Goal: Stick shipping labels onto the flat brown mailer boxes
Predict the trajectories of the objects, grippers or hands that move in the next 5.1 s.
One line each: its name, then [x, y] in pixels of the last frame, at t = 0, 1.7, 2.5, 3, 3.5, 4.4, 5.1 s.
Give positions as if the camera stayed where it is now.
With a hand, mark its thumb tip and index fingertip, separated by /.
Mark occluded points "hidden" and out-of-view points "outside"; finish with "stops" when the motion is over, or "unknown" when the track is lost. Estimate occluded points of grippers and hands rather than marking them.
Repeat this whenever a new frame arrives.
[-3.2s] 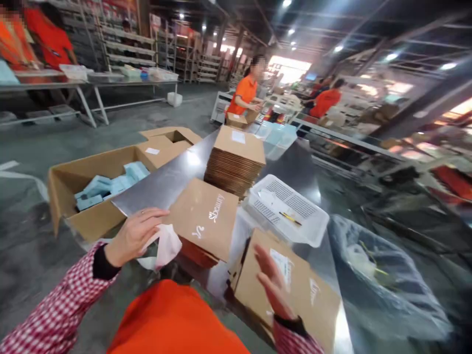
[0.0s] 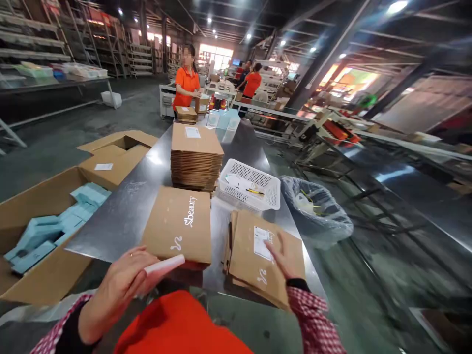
strip of shipping labels: [162, 268] [170, 263] [168, 272] [174, 264] [165, 262] [128, 260] [144, 264]
flat brown mailer box: [265, 256] [243, 243] [243, 243] [243, 243] hidden hidden hidden
flat brown mailer box: [179, 224] [179, 224] [179, 224] [187, 225] [262, 239] [271, 249] [271, 249]
white shipping label: [263, 243] [254, 238] [254, 238] [254, 238] hidden hidden hidden
white shipping label: hidden [187, 208] [185, 204] [190, 210] [262, 235] [269, 237] [269, 237]
left hand: [148, 269]/[162, 263] [155, 258]/[160, 259] [155, 260]/[159, 260] [156, 259]/[159, 263] [143, 265]/[150, 258] [97, 274]/[97, 255] [142, 266]/[141, 252]
right hand: [264, 241]/[265, 234] [185, 207]/[188, 197] [172, 211]/[174, 200] [208, 222]/[209, 222] [258, 240]/[264, 223] [137, 273]/[152, 261] [151, 263]/[149, 262]

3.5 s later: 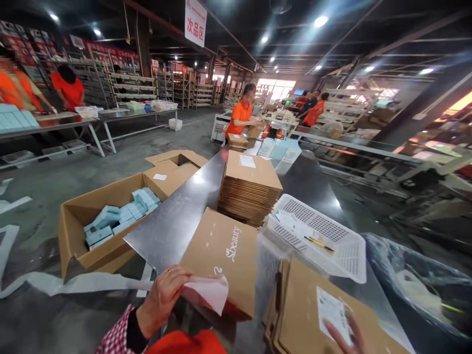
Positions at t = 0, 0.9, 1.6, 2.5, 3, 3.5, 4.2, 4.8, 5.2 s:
strip of shipping labels: [207, 292] [176, 273] [188, 284] [194, 286] [192, 290] [214, 295] [194, 281] [200, 285] [205, 295]
flat brown mailer box: [332, 320] [349, 345] [349, 345] [349, 345] [349, 345] hidden hidden hidden hidden
flat brown mailer box: [223, 258] [223, 258] [223, 258] [223, 258] [217, 252] [334, 331] [346, 345] stops
white shipping label: [333, 315] [346, 323] [346, 323] [346, 323] [346, 323] hidden hidden hidden hidden
white shipping label: hidden hidden hidden [226, 239] [226, 240] [338, 312] [341, 321] stops
white shipping label: hidden hidden hidden hidden hidden hidden hidden [239, 239] [229, 244]
left hand: [187, 285]/[193, 281] [152, 275]/[155, 258] [187, 286]/[186, 269] [189, 276]/[195, 279] [183, 280]/[183, 283] [205, 292]/[210, 290] [193, 281]/[194, 262] [185, 273]/[184, 276] [190, 278]/[193, 281]
right hand: [328, 319]/[338, 297] [183, 292]/[195, 285] [196, 287]/[193, 285] [218, 235]/[228, 222] [251, 266]/[252, 262] [377, 349]/[384, 350] [203, 282]/[206, 286] [244, 232]/[244, 233] [225, 239]/[238, 229]

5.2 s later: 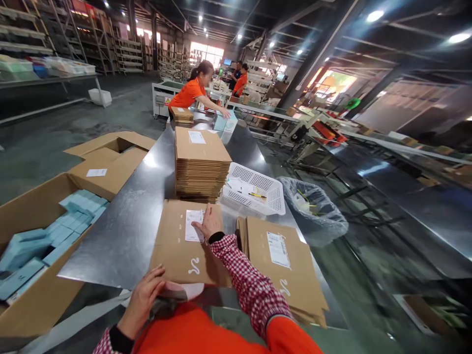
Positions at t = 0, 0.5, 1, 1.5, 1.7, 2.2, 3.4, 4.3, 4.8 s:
strip of shipping labels: [182, 290] [178, 293] [179, 307] [175, 301] [169, 289] [178, 272] [176, 293] [172, 290] [170, 281]
flat brown mailer box: [188, 243] [189, 243] [277, 267] [281, 267] [281, 267] [281, 267] [281, 267] hidden hidden
flat brown mailer box: hidden hidden [185, 240] [185, 240] [185, 240] [185, 240] [195, 246] [281, 264] [281, 264]
white shipping label: [195, 225] [194, 227] [273, 250] [274, 250] [274, 250] [274, 250] [274, 250] hidden hidden
white shipping label: hidden hidden hidden hidden hidden [193, 228] [206, 229] [276, 249] [276, 249]
left hand: [163, 283]/[167, 282] [162, 280]/[165, 275] [168, 290]/[171, 281] [155, 293]/[146, 261] [169, 291]/[165, 274] [158, 280]/[160, 275] [167, 289]/[170, 283] [169, 290]/[161, 259] [167, 268]/[162, 257]
right hand: [191, 225]/[201, 210] [215, 231]/[218, 232] [281, 244]/[286, 238] [181, 302]/[172, 292] [175, 293]/[173, 276] [202, 221]/[198, 222] unknown

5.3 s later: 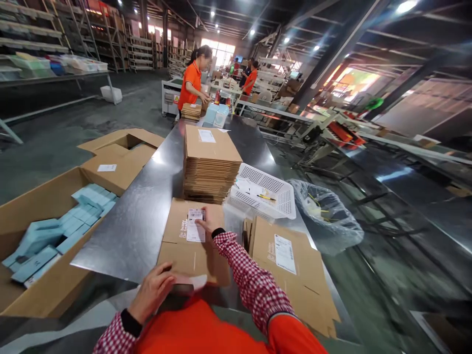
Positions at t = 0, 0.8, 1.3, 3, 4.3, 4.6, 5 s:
strip of shipping labels: [189, 283] [179, 295] [190, 295] [181, 270] [183, 288] [202, 287] [177, 283]
flat brown mailer box: [192, 243] [193, 240] [281, 255] [298, 270] [298, 270] hidden hidden
flat brown mailer box: hidden hidden [190, 237] [190, 237] [198, 239] [283, 258] [293, 265]
white shipping label: [195, 225] [193, 225] [277, 238] [300, 256] [300, 256] hidden hidden
white shipping label: hidden hidden hidden [202, 230] [207, 225] [284, 242] [286, 248]
left hand: [171, 276]/[176, 275] [165, 274]/[168, 274] [184, 270]/[187, 264] [162, 272]/[164, 273] [171, 277]/[175, 275] [194, 281]/[195, 280] [158, 261]/[152, 239]
right hand: [198, 221]/[199, 209] [220, 236]/[221, 231] [291, 248]/[299, 241] [211, 220]/[210, 223] [240, 236]/[240, 227] [312, 252]/[318, 250] [187, 293]/[178, 288]

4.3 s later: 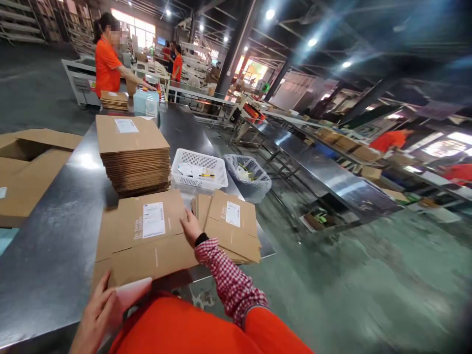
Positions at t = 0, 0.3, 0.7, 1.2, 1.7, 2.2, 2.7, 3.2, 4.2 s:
strip of shipping labels: [131, 296] [137, 287] [108, 299] [108, 294] [128, 291] [120, 299] [119, 296] [120, 303] [104, 291]
flat brown mailer box: [146, 238] [222, 221] [229, 222] [229, 222] [229, 222] [229, 222] [229, 222] hidden hidden
flat brown mailer box: hidden [137, 242] [137, 242] [137, 242] [137, 242] [137, 242] [134, 245] [157, 238] [212, 222]
white shipping label: [153, 219] [221, 208] [223, 212] [223, 212] [223, 212] [223, 212] [223, 212] hidden hidden
white shipping label: hidden hidden hidden hidden [133, 225] [128, 229] [132, 228] [155, 223] [205, 210]
left hand: [112, 293]/[121, 288] [121, 288]/[129, 284] [56, 295]/[49, 271] [106, 287]/[100, 276] [103, 299]/[113, 292] [106, 295]/[118, 291] [101, 294]/[107, 302] [97, 301]/[112, 287] [102, 278]/[97, 269]
right hand: [182, 218]/[182, 210] [235, 208]/[240, 205] [120, 303]/[113, 303] [115, 284]/[115, 287] [138, 217]/[143, 208] [131, 226]/[136, 210] [164, 226]/[167, 219] unknown

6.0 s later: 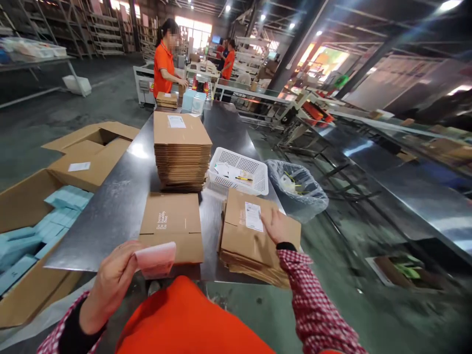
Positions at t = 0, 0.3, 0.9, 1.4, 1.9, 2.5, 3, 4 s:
strip of shipping labels: [156, 260] [139, 257] [146, 262] [154, 268] [156, 273] [152, 266] [155, 261] [149, 261]
flat brown mailer box: [172, 225] [172, 225] [172, 225] [172, 225] [172, 225] [170, 229] [261, 229] [261, 229]
white shipping label: hidden hidden hidden [182, 211] [175, 211] [173, 214] [257, 215] [257, 215]
left hand: [139, 254]/[148, 250] [118, 237]/[121, 225] [146, 253]/[144, 244] [145, 257]/[146, 264] [148, 257]/[154, 258] [139, 261]/[145, 263] [136, 261]/[141, 268] [143, 252]/[145, 247]

